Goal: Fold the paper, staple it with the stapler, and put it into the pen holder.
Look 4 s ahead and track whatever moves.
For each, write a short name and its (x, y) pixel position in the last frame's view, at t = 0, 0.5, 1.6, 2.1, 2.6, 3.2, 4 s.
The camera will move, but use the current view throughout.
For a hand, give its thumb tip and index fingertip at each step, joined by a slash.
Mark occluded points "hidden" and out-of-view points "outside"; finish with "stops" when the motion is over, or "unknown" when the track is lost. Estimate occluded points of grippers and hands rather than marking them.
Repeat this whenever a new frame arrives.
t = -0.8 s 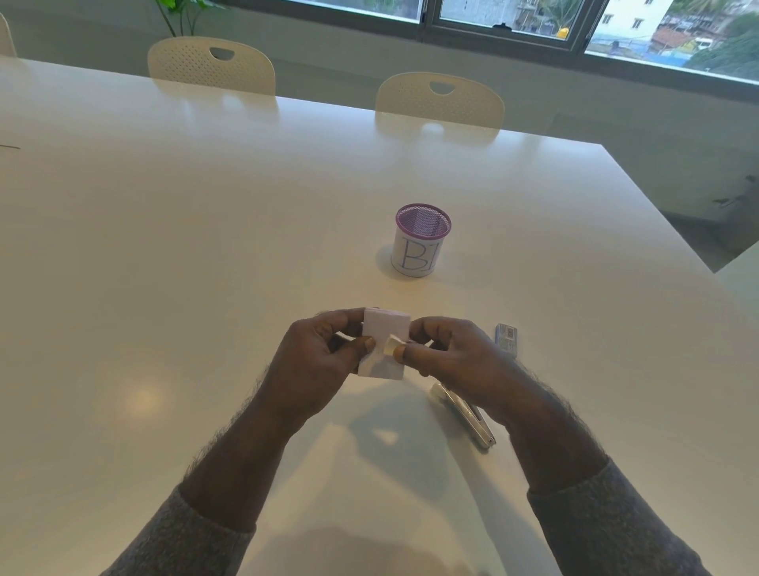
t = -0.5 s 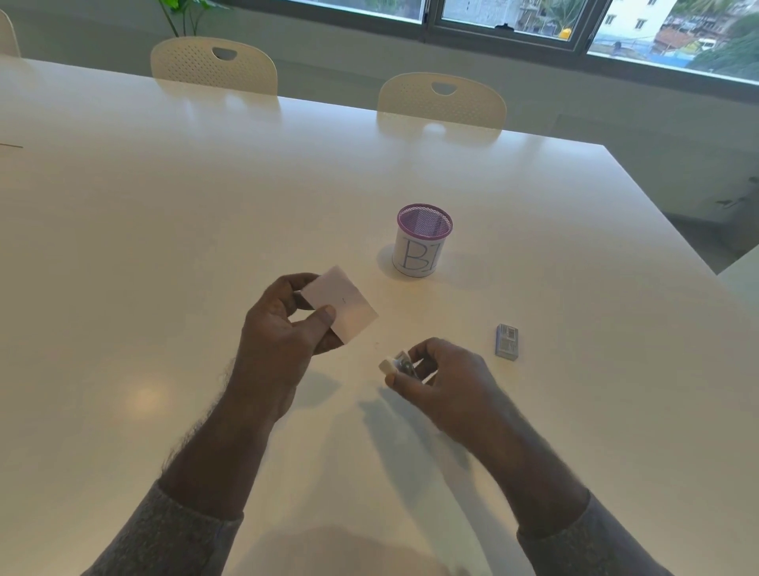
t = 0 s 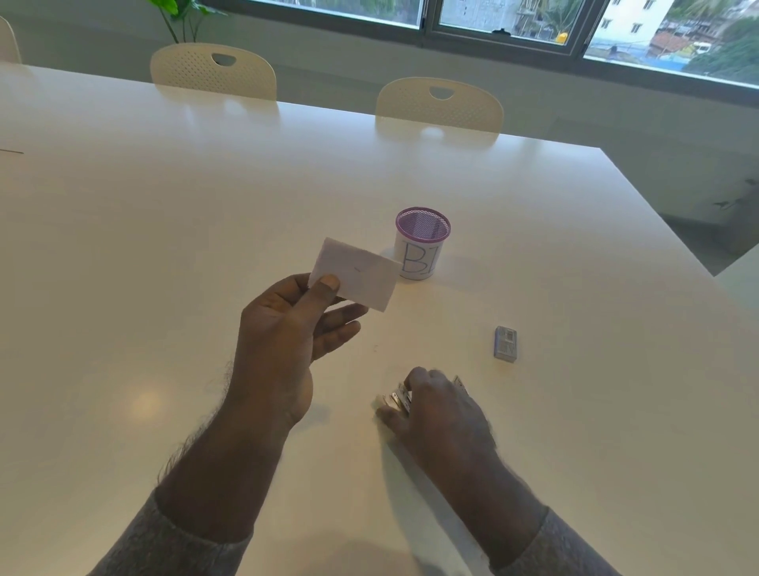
folded white paper: (356, 274) (428, 259) (423, 275) (430, 270) (397, 291) (422, 302) (422, 225)
small silver stapler: (397, 404) (411, 424) stops
left hand: (330, 278)/(333, 273) (377, 273)/(377, 232) (400, 267)/(414, 247) (398, 257)/(407, 235) (404, 306)/(403, 286) (363, 318)/(365, 302) (347, 359)/(328, 322)
right hand: (378, 395)/(405, 381) (447, 262)/(446, 249) (450, 267)/(428, 265) (459, 268)/(449, 268) (380, 356)/(383, 307) (448, 300)/(444, 296) (438, 216)/(430, 218)

